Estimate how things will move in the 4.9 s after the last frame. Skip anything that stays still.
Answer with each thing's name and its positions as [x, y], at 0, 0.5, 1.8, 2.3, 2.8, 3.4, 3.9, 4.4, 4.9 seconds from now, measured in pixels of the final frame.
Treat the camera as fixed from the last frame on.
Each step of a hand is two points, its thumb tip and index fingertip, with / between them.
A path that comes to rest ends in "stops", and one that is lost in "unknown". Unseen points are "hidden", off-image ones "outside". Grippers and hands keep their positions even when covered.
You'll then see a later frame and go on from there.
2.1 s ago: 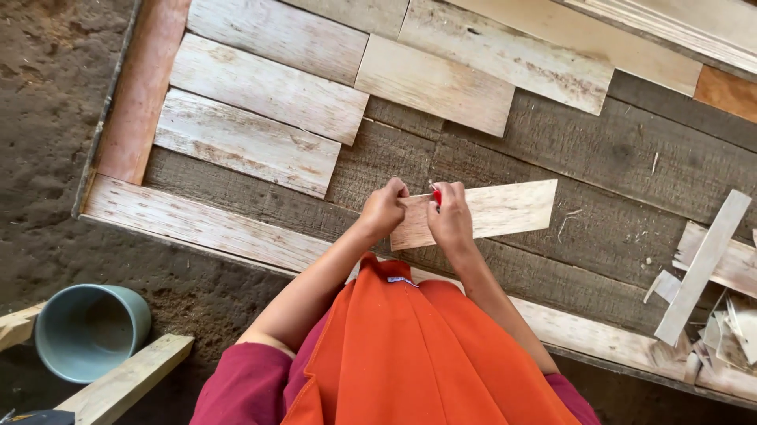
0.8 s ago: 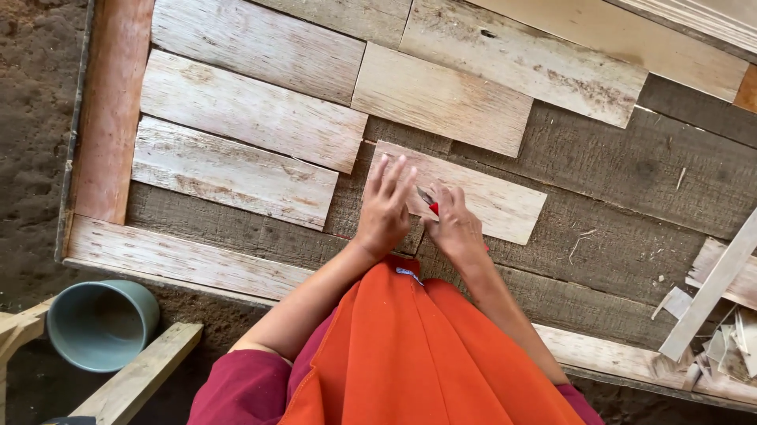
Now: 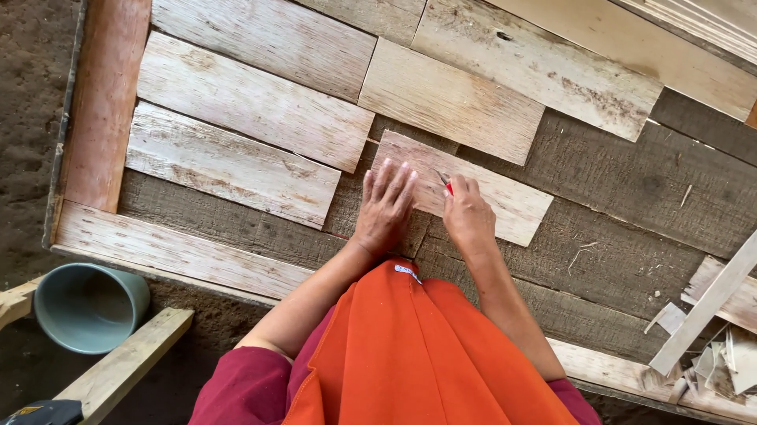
pale rectangular veneer piece: [461, 188] [454, 182] [456, 174] stops
red utility knife: [448, 187] [444, 180] [440, 174] [442, 181] [438, 183] [438, 181] [439, 180] [439, 181] [452, 208]
right hand: [450, 194]/[450, 187] [448, 187]/[446, 177] [444, 182]/[444, 171] [446, 190]/[444, 181] [441, 190]/[438, 181] [439, 187]/[438, 180] [438, 185]/[437, 180] [436, 187]/[438, 180] [441, 214]/[452, 206]

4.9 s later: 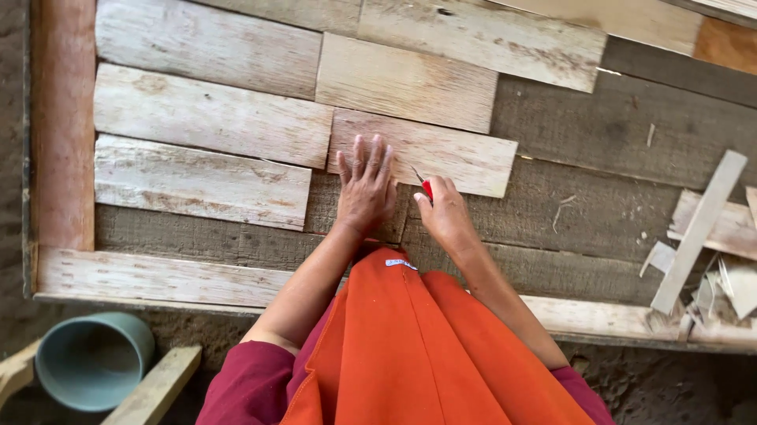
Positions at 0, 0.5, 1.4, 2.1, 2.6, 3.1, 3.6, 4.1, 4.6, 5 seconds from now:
red utility knife: [427, 188] [446, 234] [620, 284] [751, 269] outside [700, 259] [676, 260] [734, 273] [615, 271] [630, 287]
veneer piece with ragged dark end: hidden hidden outside outside outside [703, 205] [621, 219] [596, 215] [592, 233] [583, 231]
narrow wooden guide strip: [699, 231] [699, 231] [699, 231] [699, 231] [699, 231] [699, 231] [686, 232] [742, 218] [597, 237] [617, 251]
left hand: [393, 185]/[392, 147] [404, 201]/[409, 175] [606, 296]/[622, 277] [677, 267]/[688, 257] [733, 249]/[719, 241] [661, 217]/[638, 204] [560, 223]/[554, 197] [598, 252]/[613, 197] [593, 264]/[596, 214] [583, 252]/[593, 214]
right hand: [417, 196]/[426, 186] [441, 239]/[448, 237] [614, 289]/[617, 285] [746, 270]/[755, 263] outside [692, 261]/[703, 258] [657, 261]/[665, 258] [718, 266]/[717, 251] [607, 275]/[603, 265] [613, 291]/[640, 256]

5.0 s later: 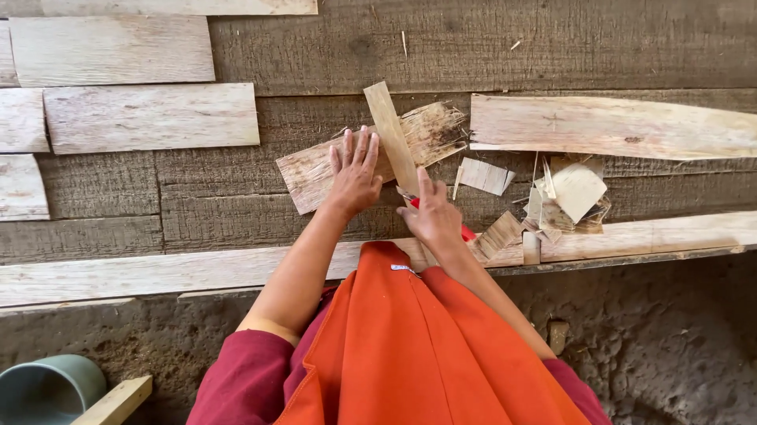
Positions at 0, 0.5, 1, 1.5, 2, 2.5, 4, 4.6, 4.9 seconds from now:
red utility knife: [418, 204] [418, 221] [417, 223] [421, 222] [423, 216] [420, 148] [414, 170] hidden hidden
narrow wooden guide strip: [402, 169] [404, 186] [403, 185] [407, 186] [403, 182] [402, 177] stops
left hand: [381, 181]/[378, 137] [379, 176]/[384, 140] [399, 182]/[385, 139] [405, 185]/[388, 139] [403, 185]/[388, 138] stops
right hand: [399, 212]/[420, 168] [411, 232]/[417, 187] [408, 235]/[413, 188] [411, 234]/[418, 187] [412, 230]/[419, 203] [416, 161]/[419, 154] [414, 181]/[417, 182] [399, 143]/[404, 143] [395, 144]/[399, 142]

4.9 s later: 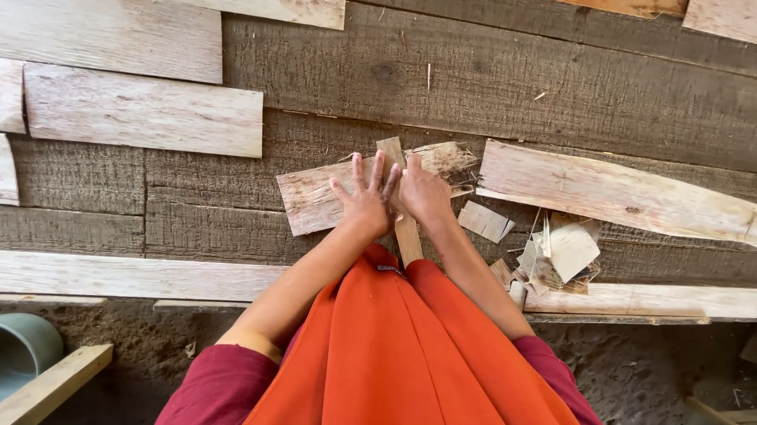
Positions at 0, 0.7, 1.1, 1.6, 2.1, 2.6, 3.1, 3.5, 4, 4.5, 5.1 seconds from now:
red utility knife: hidden [418, 222] [418, 220] [418, 217] [417, 215] hidden hidden hidden hidden [434, 238] hidden
right hand: [402, 180]/[406, 177] [419, 234]/[422, 233] [406, 187]/[412, 187] [402, 189]/[406, 186] [417, 228]/[422, 225] [409, 191]/[416, 191] [405, 191]/[408, 190] [422, 235]/[425, 234] [405, 187]/[412, 187] [405, 189]/[410, 188] [416, 226]/[419, 222]

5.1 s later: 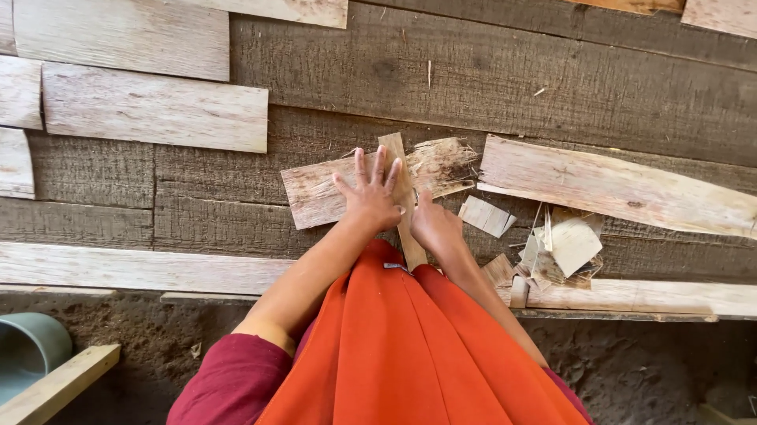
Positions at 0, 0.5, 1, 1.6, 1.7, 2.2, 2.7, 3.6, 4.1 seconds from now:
right hand: [416, 215]/[419, 211] [411, 197]/[416, 196] [400, 189]/[407, 187] [408, 209]/[416, 207] [411, 209]/[417, 207] [412, 224]/[419, 224] [414, 196]/[421, 197] [413, 210]/[418, 206] [427, 232]/[422, 231]

